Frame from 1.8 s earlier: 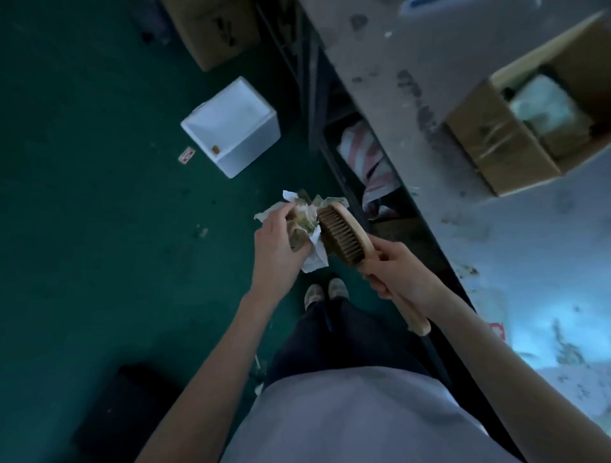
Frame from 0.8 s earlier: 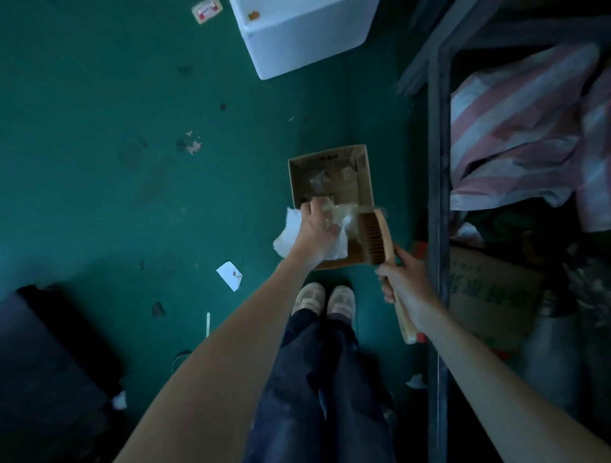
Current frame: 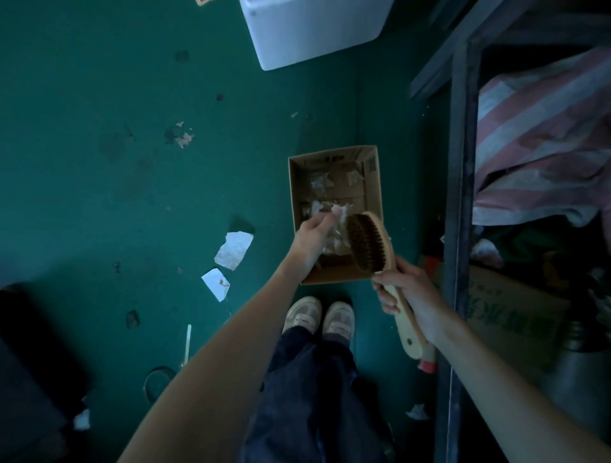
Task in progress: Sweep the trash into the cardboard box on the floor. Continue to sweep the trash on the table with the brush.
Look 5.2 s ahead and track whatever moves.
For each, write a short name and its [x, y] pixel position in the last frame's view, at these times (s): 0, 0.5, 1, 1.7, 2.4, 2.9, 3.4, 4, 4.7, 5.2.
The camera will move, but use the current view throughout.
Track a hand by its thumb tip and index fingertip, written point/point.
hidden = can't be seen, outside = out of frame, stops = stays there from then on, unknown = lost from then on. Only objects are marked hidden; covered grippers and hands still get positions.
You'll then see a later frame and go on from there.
wooden hand brush: [386, 271] [401, 265] [422, 292] hidden hidden hidden hidden hidden hidden hidden
left hand: [341, 210]/[345, 224] [322, 218]/[326, 227] [316, 225]/[330, 229] unknown
right hand: [371, 281]/[371, 270] [382, 273]/[388, 264] [400, 298]/[402, 281] unknown

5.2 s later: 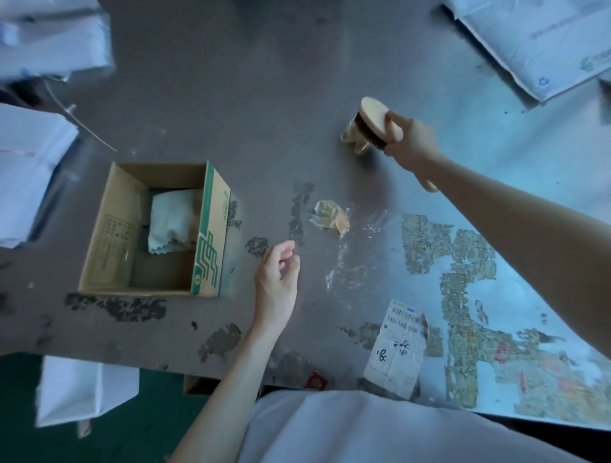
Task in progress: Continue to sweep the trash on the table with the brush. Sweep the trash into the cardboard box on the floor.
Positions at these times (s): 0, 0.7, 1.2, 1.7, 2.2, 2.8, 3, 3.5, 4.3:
wooden hand brush: [391, 139] [357, 234] [367, 271] [351, 279] [273, 363] [176, 444] [187, 424] [228, 371] [202, 399]
yellowish crumpled tape wad: [355, 136] [317, 242] [319, 263] [297, 269] [224, 370] outside [176, 439] [220, 384] [220, 384]
brownish crumpled tape wad: [330, 217] [327, 266] [316, 275] [300, 277] [230, 377] outside [181, 440] [225, 384] [225, 384]
left hand: [293, 256]/[294, 244] [323, 276]/[291, 235] [325, 282]/[312, 256] [296, 288]/[289, 261] [230, 390]/[210, 371] outside [174, 455]/[167, 455] [216, 401]/[216, 394] [183, 442]/[185, 433]
right hand: [388, 149]/[388, 115] [367, 253]/[348, 212] [365, 281]/[357, 241] [345, 291]/[331, 250] [276, 378]/[245, 340] [178, 454]/[160, 421] [189, 431]/[176, 404] [229, 377]/[222, 365] [207, 402]/[194, 396]

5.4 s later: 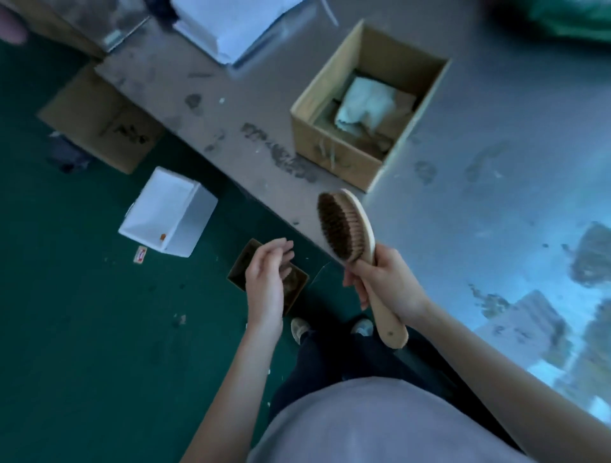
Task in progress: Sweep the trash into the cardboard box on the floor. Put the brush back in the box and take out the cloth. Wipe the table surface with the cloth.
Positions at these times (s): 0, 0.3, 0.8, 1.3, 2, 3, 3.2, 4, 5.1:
wooden hand brush: [362, 258] [420, 230] [413, 168] [400, 171] [404, 166] stops
pale cleaning cloth: [374, 110] [374, 110] [374, 110] [383, 115] [507, 159] [597, 229] [563, 226] [575, 202] [585, 151]
left hand: [277, 251]/[289, 243] [330, 213]/[338, 205] [370, 98]/[374, 86] [368, 121]/[385, 98] [470, 179]/[503, 130] [394, 226]/[406, 200] [387, 226]/[398, 204] [385, 227]/[398, 212] [386, 223]/[398, 212]
right hand: [349, 266]/[350, 267] [406, 232]/[407, 236] [402, 177]/[408, 172] [409, 187]/[400, 191] [538, 141]/[505, 131] [586, 231]/[589, 219] [550, 238]/[548, 219] [571, 203]/[575, 189] [585, 148]/[591, 135]

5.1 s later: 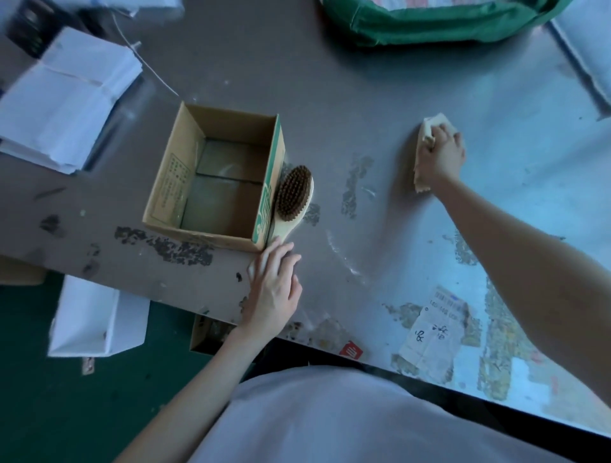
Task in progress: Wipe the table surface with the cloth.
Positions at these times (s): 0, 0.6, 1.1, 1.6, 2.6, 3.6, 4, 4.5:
wooden hand brush: [288, 216] [288, 216] [287, 219] [293, 223] [232, 183] [235, 200] [229, 231] [200, 246]
pale cleaning cloth: [432, 143] [359, 215] [417, 228] [351, 265] [303, 267] [302, 295] [383, 249] [300, 314]
left hand: [290, 277]/[298, 261] [290, 279]/[299, 262] [275, 283]/[274, 260] [290, 286]/[278, 246] [237, 238]/[221, 214] [242, 260]/[224, 233] [242, 295]/[225, 271] [207, 310]/[192, 288]
right hand: [430, 144]/[432, 129] [362, 239]/[348, 221] [412, 250]/[411, 227] [340, 293]/[339, 262] [311, 285]/[294, 269] [324, 304]/[292, 314] [379, 264]/[369, 250] [297, 344]/[281, 316]

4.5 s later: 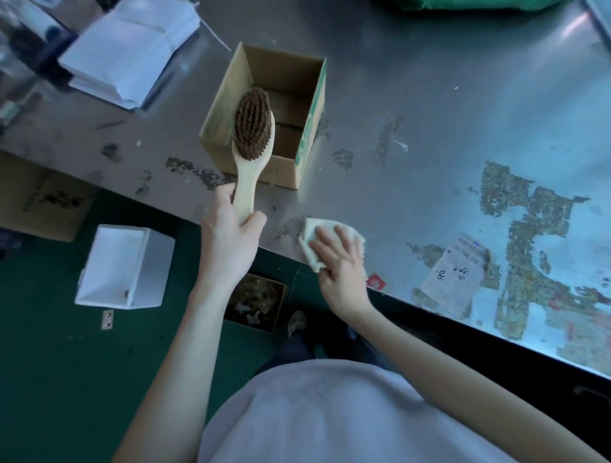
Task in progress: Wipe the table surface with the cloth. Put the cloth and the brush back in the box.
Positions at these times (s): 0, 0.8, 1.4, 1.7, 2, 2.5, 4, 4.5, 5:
wooden hand brush: [251, 159] [211, 170] [234, 139] [243, 114] [237, 83] [222, 99] [201, 79] [209, 87] [210, 85]
pale cleaning cloth: [329, 243] [382, 198] [375, 195] [406, 179] [301, 215] [276, 233] [268, 86] [282, 112] [274, 100]
left hand: [254, 212]/[244, 189] [220, 223]/[209, 203] [248, 191]/[233, 171] [252, 164]/[239, 140] [241, 133]/[228, 110] [228, 147]/[217, 126] [206, 123]/[193, 104] [212, 129]/[202, 111] [212, 127]/[201, 109]
right hand: [325, 269]/[311, 245] [380, 215]/[376, 201] [375, 217]/[367, 195] [397, 198]/[395, 181] [305, 238]/[289, 216] [288, 253]/[271, 234] [265, 63]/[256, 72] [262, 127]/[275, 99] [254, 126]/[249, 113]

